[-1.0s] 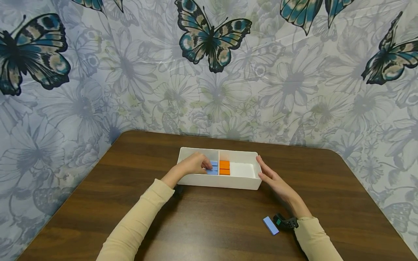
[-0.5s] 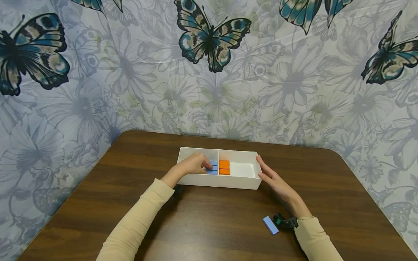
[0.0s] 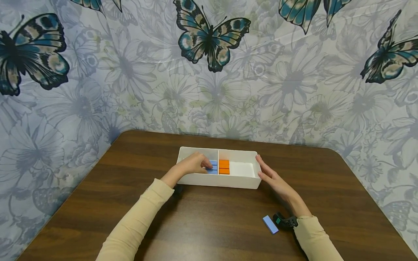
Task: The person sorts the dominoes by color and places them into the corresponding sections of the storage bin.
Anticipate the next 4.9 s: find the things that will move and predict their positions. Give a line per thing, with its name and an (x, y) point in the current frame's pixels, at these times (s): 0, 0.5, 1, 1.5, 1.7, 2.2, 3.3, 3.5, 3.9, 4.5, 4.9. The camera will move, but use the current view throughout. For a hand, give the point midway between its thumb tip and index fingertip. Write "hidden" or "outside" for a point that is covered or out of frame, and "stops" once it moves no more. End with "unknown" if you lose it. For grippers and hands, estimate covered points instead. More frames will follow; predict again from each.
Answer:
left hand: (209, 172) (212, 166) (227, 170) (256, 203) (263, 213) (268, 219) (271, 223) (271, 223) (271, 224) (273, 229) (272, 227)

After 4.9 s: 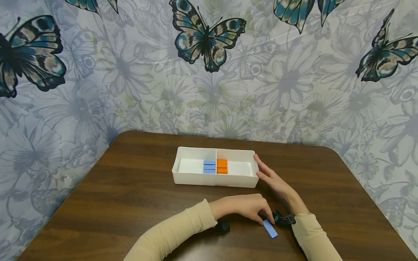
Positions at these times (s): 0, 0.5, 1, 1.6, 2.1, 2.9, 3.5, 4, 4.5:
light blue domino: (270, 229) (268, 222) (240, 181) (208, 163) (209, 168) (210, 171) (211, 171) (208, 169) hidden
left hand: (270, 226) (266, 218) (237, 179) (204, 162) (203, 167) (205, 174) stops

